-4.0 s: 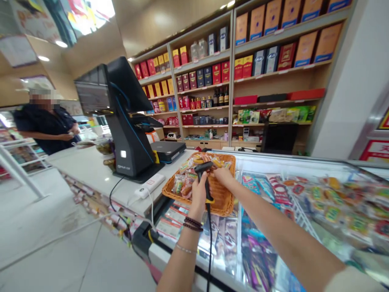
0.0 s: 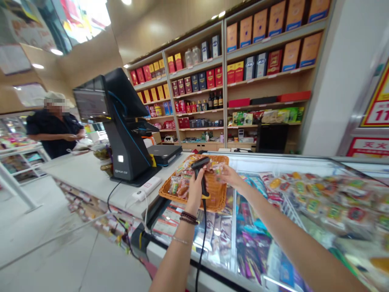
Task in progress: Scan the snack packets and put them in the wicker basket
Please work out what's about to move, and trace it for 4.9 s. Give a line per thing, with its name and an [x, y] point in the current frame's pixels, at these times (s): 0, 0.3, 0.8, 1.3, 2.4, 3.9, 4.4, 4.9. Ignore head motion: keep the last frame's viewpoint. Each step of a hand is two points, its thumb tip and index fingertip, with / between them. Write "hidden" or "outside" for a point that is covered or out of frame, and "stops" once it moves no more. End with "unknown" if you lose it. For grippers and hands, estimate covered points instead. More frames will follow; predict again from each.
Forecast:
black handheld barcode scanner: [200, 168] [250, 174] [260, 187] [269, 192] [268, 191] [197, 170] [198, 167] [257, 177]
small clear snack packet: [218, 171] [264, 185] [282, 192] [281, 191] [281, 191] hidden hidden hidden
clear snack packet with green label: hidden hidden hidden hidden hidden [209, 168] [227, 180] [270, 189]
left hand: [205, 165]/[203, 177] [260, 176]/[251, 188] [270, 191]/[260, 203] [279, 198]/[268, 206] [278, 197]/[264, 205] [198, 164]/[202, 178] [203, 163]/[203, 175] [266, 178]/[259, 189]
right hand: [211, 176]/[213, 168] [259, 185]/[263, 178] [273, 190]/[278, 183] [273, 192]/[275, 182] [272, 192]/[274, 182] [213, 173]/[210, 172] [224, 180]/[228, 175] [266, 182]/[273, 185]

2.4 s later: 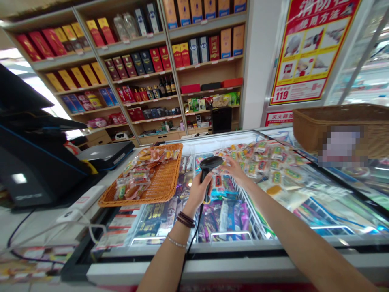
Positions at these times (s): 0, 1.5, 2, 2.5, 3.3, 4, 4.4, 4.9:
black handheld barcode scanner: [209, 167] [145, 166] [143, 163] [200, 158] [204, 167] [203, 166] [202, 165] [180, 157]
clear snack packet with green label: hidden [165, 160] [180, 168] [215, 164] [217, 163] [217, 163] [217, 161] hidden
left hand: [215, 171]/[209, 180] [145, 159]/[154, 172] [146, 157]/[153, 169] [204, 157]/[204, 168] [211, 168]/[207, 177] [209, 168]/[205, 177] [208, 167]/[204, 175] [184, 156]/[186, 166]
right hand: [216, 167]/[218, 158] [170, 164]/[167, 163] [175, 168]/[181, 162] [211, 160]/[217, 161] [213, 162]/[214, 155] [213, 163]/[214, 156] [211, 161]/[213, 156] [222, 143]/[224, 135]

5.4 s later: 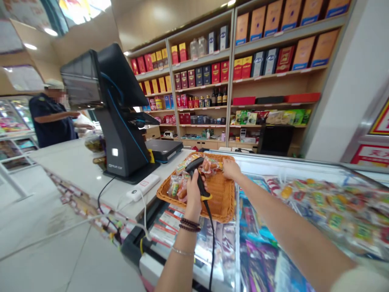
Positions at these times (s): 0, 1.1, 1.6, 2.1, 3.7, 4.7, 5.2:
black handheld barcode scanner: [195, 169] [196, 170] [202, 165] [275, 191] [270, 199] [222, 167] [195, 171]
clear snack packet with green label: hidden [218, 194] [271, 185] hidden [280, 195] hidden hidden
left hand: [200, 165]/[201, 179] [199, 166]/[201, 180] [211, 164]/[208, 175] [290, 199]/[271, 207] [283, 210]/[262, 215] [232, 168]/[224, 178] [198, 166]/[198, 180]
right hand: [225, 173]/[221, 162] [213, 186]/[217, 187] [268, 176]/[267, 176] unknown

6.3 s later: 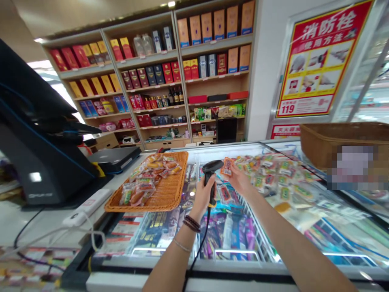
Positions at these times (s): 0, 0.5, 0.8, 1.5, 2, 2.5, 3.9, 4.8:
black handheld barcode scanner: [211, 170] [215, 179] [215, 180] [217, 180] [216, 176] [227, 165] [149, 175] [210, 173]
reddish snack packet with clear edges: hidden hidden hidden hidden hidden hidden [168, 171] [230, 166]
left hand: [217, 173]/[213, 184] [222, 182]/[214, 191] [221, 183]/[215, 191] [224, 184]/[215, 194] [222, 180]/[216, 188] [234, 163]/[228, 175] [153, 170]/[152, 183] [215, 175]/[211, 185]
right hand: [227, 165]/[228, 162] [230, 159]/[225, 163] [229, 159]/[225, 163] [230, 159]/[225, 163] [236, 155]/[232, 158] [259, 143]/[253, 144] [166, 170]/[167, 169] [225, 166]/[227, 158]

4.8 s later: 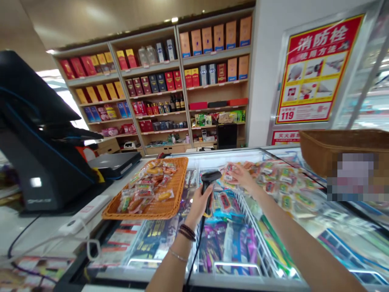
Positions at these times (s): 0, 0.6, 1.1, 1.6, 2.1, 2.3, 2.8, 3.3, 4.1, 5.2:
black handheld barcode scanner: [209, 180] [214, 184] [216, 184] [219, 179] [237, 171] [212, 170] [177, 177] [142, 184] [213, 184] [213, 186]
reddish snack packet with clear edges: [230, 173] [230, 171] [230, 171] [243, 165] hidden hidden hidden hidden hidden hidden
yellow snack packet: [165, 195] [165, 195] [165, 195] [165, 195] [165, 195] [165, 195] [165, 195] [164, 190] [227, 171] [226, 173]
left hand: [214, 183]/[210, 193] [220, 187]/[214, 196] [222, 189]/[215, 197] [225, 182]/[218, 190] [245, 167]/[239, 178] [218, 167]/[215, 178] unknown
right hand: [224, 173]/[227, 165] [225, 172]/[225, 164] [224, 172]/[224, 163] [235, 165]/[237, 158] [261, 160]/[266, 155] [249, 153]/[252, 148] [164, 192]/[162, 185] [166, 192]/[165, 189] [223, 170]/[225, 166] [222, 171]/[223, 166]

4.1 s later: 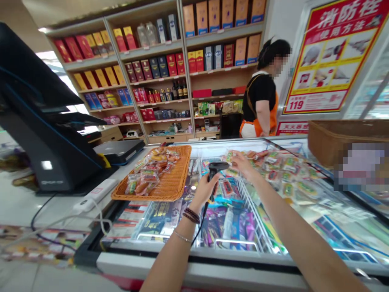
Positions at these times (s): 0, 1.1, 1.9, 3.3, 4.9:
black handheld barcode scanner: [216, 170] [216, 172] [217, 172] [225, 168] hidden
yellow snack packet: [231, 158] [230, 161] [230, 161] [240, 157] hidden
left hand: [223, 172]/[216, 182] [221, 176]/[215, 184] [222, 177]/[215, 185] [231, 168]/[223, 177] unknown
right hand: [227, 158]/[229, 154] [226, 158]/[226, 154] [226, 158]/[227, 154] [234, 158]/[236, 154] [164, 167]/[169, 165]

